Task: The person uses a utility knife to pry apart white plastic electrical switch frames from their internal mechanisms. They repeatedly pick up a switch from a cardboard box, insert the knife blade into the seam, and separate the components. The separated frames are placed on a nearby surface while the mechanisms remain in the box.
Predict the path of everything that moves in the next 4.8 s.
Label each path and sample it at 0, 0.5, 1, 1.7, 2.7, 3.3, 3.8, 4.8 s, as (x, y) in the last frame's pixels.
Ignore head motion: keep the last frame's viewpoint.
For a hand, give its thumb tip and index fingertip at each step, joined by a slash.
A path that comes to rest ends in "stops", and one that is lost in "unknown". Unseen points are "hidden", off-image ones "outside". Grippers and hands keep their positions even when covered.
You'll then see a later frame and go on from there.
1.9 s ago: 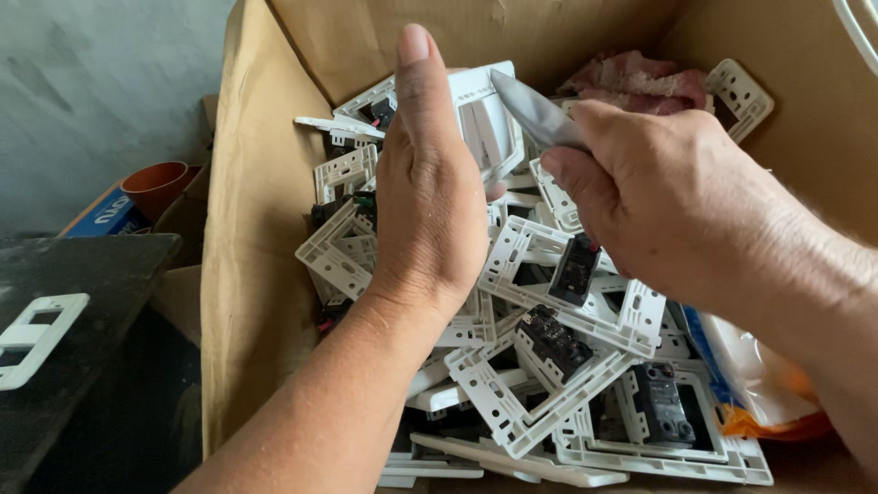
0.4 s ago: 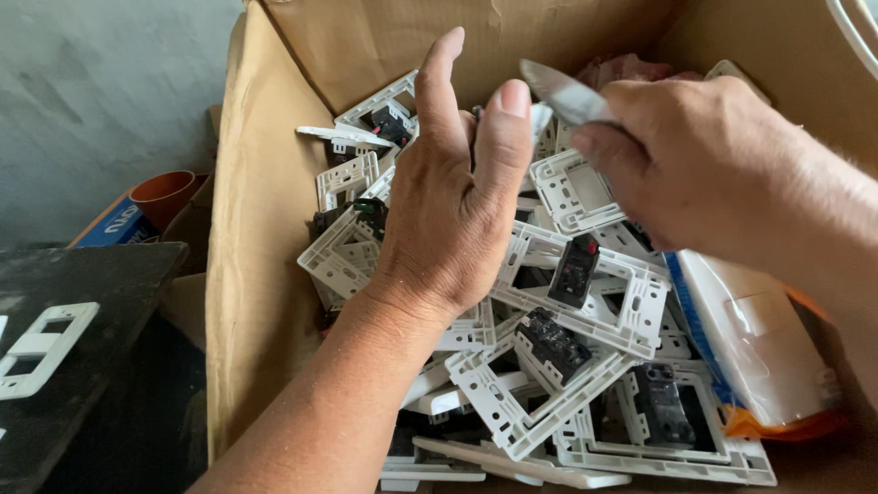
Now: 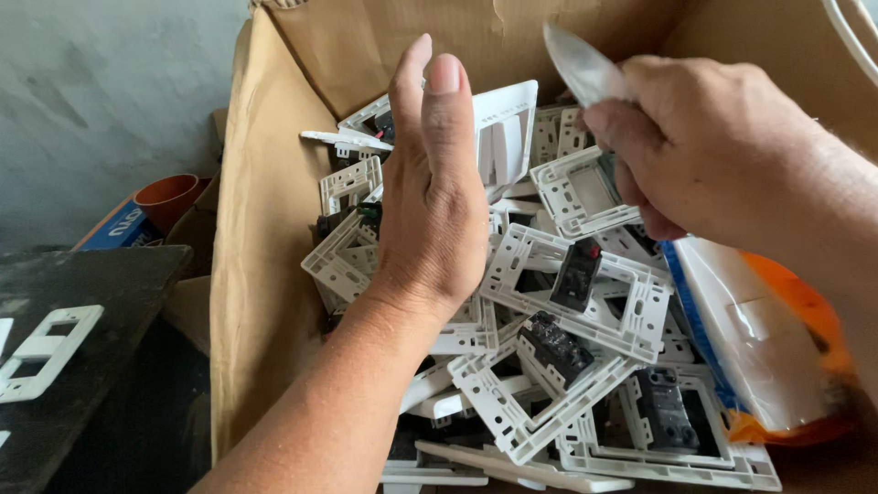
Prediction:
knife with orange handle: (604, 85) (514, 133) (506, 154) (573, 139) (537, 131) (544, 137) (583, 109) (693, 183)
white switch frame with single rocker: (497, 137) (482, 139) (478, 139) (501, 143) (495, 146) (489, 154) (483, 146) (567, 104)
left hand: (442, 69)/(417, 31) (395, 69)/(407, 47) (399, 69)/(422, 64) (429, 77)/(442, 75) (425, 67)/(457, 59) (416, 73)/(459, 70) (390, 76)/(459, 87) (482, 76)/(496, 89)
right hand: (597, 124)/(621, 162) (510, 166)/(547, 204) (519, 190)/(547, 221) (560, 187)/(596, 228) (548, 177)/(576, 207) (558, 177)/(589, 184) (589, 156)/(600, 137) (613, 91)/(615, 97)

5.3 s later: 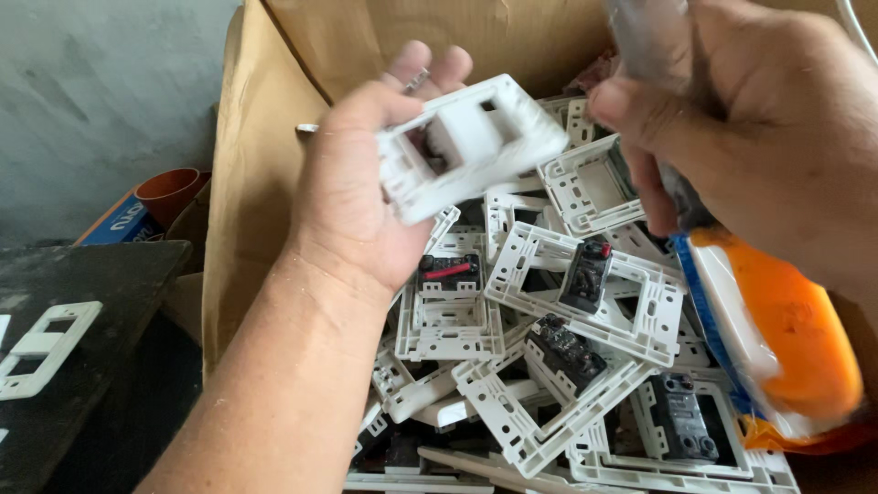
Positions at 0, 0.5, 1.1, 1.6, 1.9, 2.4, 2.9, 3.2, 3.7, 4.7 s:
knife with orange handle: (686, 192) (589, 135) (570, 122) (532, 153) (522, 160) (549, 165) (617, 138) (664, 99) (644, 117) (672, 155)
white switch frame with single rocker: (464, 141) (433, 122) (439, 102) (444, 95) (447, 96) (457, 124) (455, 92) (455, 87) (453, 94) outside
left hand: (419, 101)/(425, 60) (331, 66)/(366, 53) (327, 73)/(361, 58) (319, 61)/(359, 34) (326, 66)/(366, 40) (349, 59)/(392, 49) (342, 9)/(390, 14) outside outside (53, 93)/(97, 96)
right hand: (608, 113)/(624, 134) (575, 167)/(607, 196) (556, 159)/(588, 188) (531, 191)/(553, 199) (532, 209)/(548, 215) (551, 213)/(574, 224) (607, 175)/(629, 178) (645, 129)/(657, 153) (614, 145)/(644, 184) (652, 184)/(657, 194)

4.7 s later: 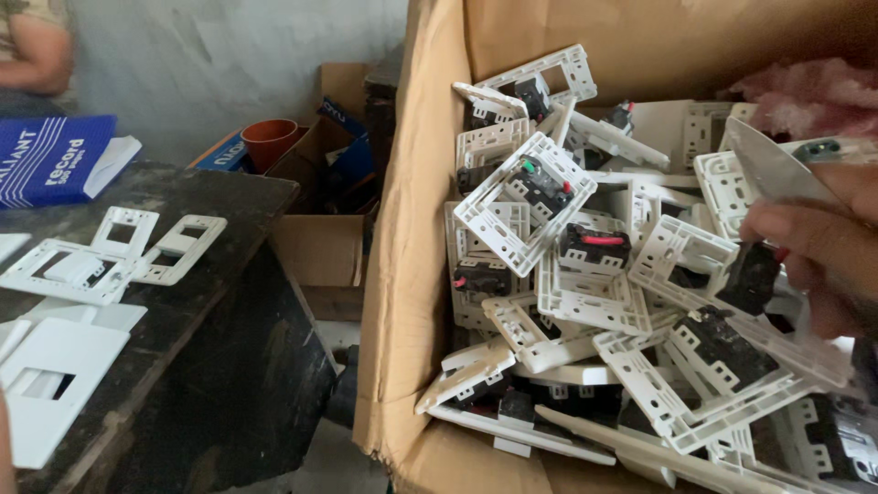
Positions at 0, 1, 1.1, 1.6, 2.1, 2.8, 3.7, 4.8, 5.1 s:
knife with orange handle: (796, 192) (776, 204) (768, 205) (758, 228) (760, 246) (798, 261) outside outside outside
white switch frame with red and white wire: hidden hidden hidden hidden hidden hidden (631, 16) (707, 113) (636, 52)
flat white cover plate: (52, 384) (133, 242) (144, 242) (173, 267) stops
white switch frame with green and red wires: (525, 200) (525, 200) (525, 200) (525, 200) (525, 200) (525, 200) (563, 251) (479, 200) (479, 200)
white switch frame with red-tipped mechanism: (613, 137) (613, 137) (613, 137) (613, 137) (613, 137) (654, 136) (709, 167) stops
left hand: (223, 40)/(254, 49) (485, 64)/(476, 59) (494, 66)/(485, 60) (517, 74)/(509, 57) (583, 150)/(599, 127) (619, 105)/(640, 60) (617, 18)/outside (688, 35)/(726, 64) outside
right hand: (769, 219)/(767, 230) (738, 232)/(740, 248) (737, 235)/(734, 248) (729, 262)/(735, 248) (741, 290)/(752, 286) (774, 292)/(786, 296) (866, 218)/(814, 231) outside outside/(860, 138)

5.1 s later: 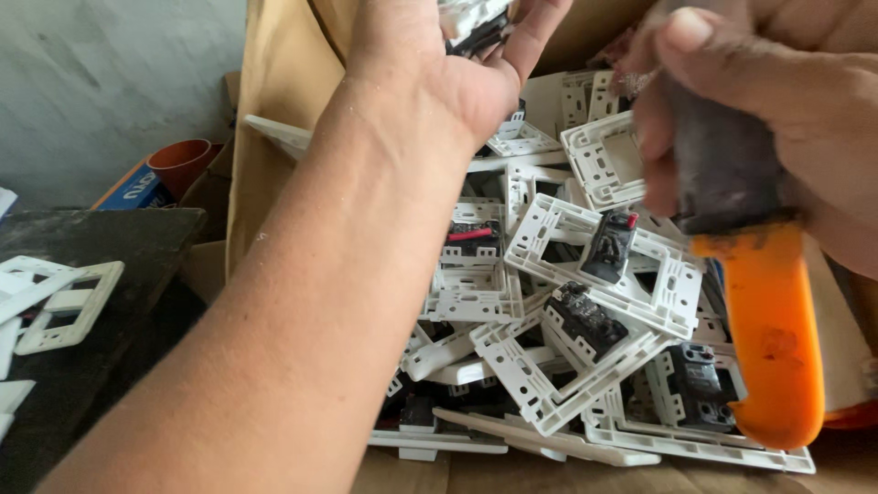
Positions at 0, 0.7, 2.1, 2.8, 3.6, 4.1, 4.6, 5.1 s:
knife with orange handle: (734, 199) (688, 195) (590, 141) (646, 111) (799, 173) (776, 178) (722, 214) (721, 211)
white switch frame with red and white wire: (476, 25) (498, 46) (470, 71) (499, 61) (552, 118) (531, 106) (552, 116) (561, 119)
left hand: outside (461, 14)/(513, 21) outside/(485, 26) outside/(503, 16) outside/(593, 26) (524, 76)/(581, 50) (614, 100)/(587, 140) (641, 122)/(581, 152)
right hand: (667, 27)/(645, 86) (588, 11)/(572, 64) (583, 170)/(580, 151) (617, 137)/(629, 167) (594, 72)/(604, 90) outside/(677, 72) (619, 98)/(638, 145) (636, 104)/(646, 151)

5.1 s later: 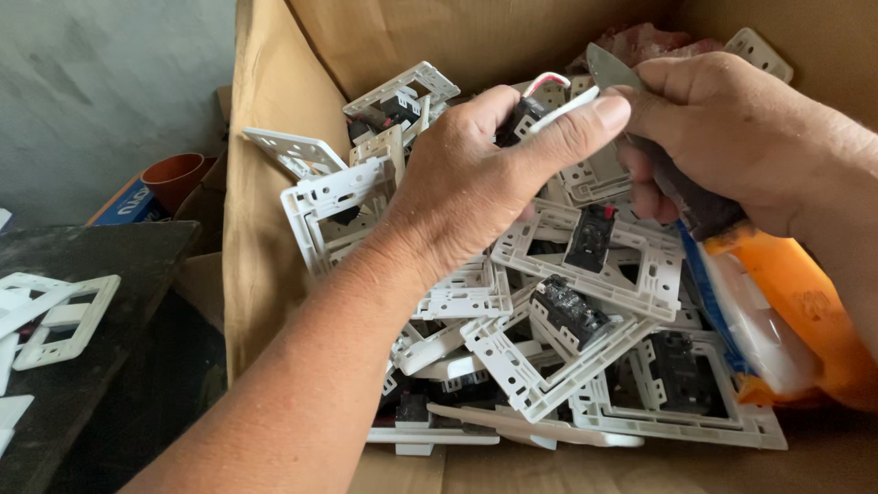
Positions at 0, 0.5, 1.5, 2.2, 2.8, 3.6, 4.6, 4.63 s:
knife with orange handle: (702, 206) (716, 223) (713, 228) (705, 243) (719, 212) (719, 214) (704, 243) (710, 234)
white switch frame with red and white wire: (542, 121) (554, 129) (559, 139) (552, 132) (561, 139) (558, 131) (536, 123) (540, 120)
left hand: (615, 122)/(564, 152) (615, 131)/(560, 137) (628, 142)/(566, 148) (636, 133)/(563, 140) (651, 156)/(561, 165) (641, 135)/(557, 163) (607, 108)/(547, 147) (610, 111)/(552, 147)
right hand: (617, 104)/(629, 149) (623, 115)/(643, 161) (614, 92)/(597, 139) (622, 117)/(597, 125) (634, 69)/(631, 150) (628, 67)/(615, 132) (591, 104)/(620, 156) (597, 94)/(621, 153)

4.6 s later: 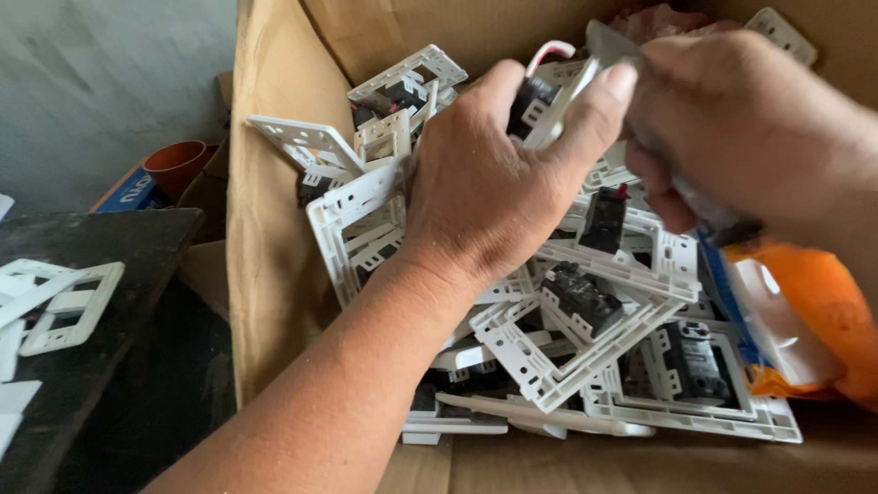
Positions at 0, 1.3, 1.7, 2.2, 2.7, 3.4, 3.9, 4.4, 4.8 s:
knife with orange handle: (727, 226) (719, 249) (727, 231) (723, 206) (732, 204) (777, 308) (786, 257) (802, 252) (790, 254)
white switch frame with red and white wire: (551, 106) (548, 106) (551, 110) (567, 114) (558, 93) (520, 75) (559, 83) (553, 85) (561, 91)
left hand: (628, 95)/(562, 135) (649, 97)/(558, 140) (664, 130)/(557, 156) (680, 132)/(570, 137) (626, 101)/(562, 133) outside/(552, 73) outside/(582, 77) outside/(575, 75) (521, 5)/(575, 78)
right hand: (610, 79)/(634, 142) (594, 57)/(636, 179) (605, 57)/(636, 163) (610, 27)/(600, 128) (628, 12)/(633, 114) (562, 39)/outside outside/(572, 17) (593, 33)/(588, 25) (591, 15)/(580, 1)

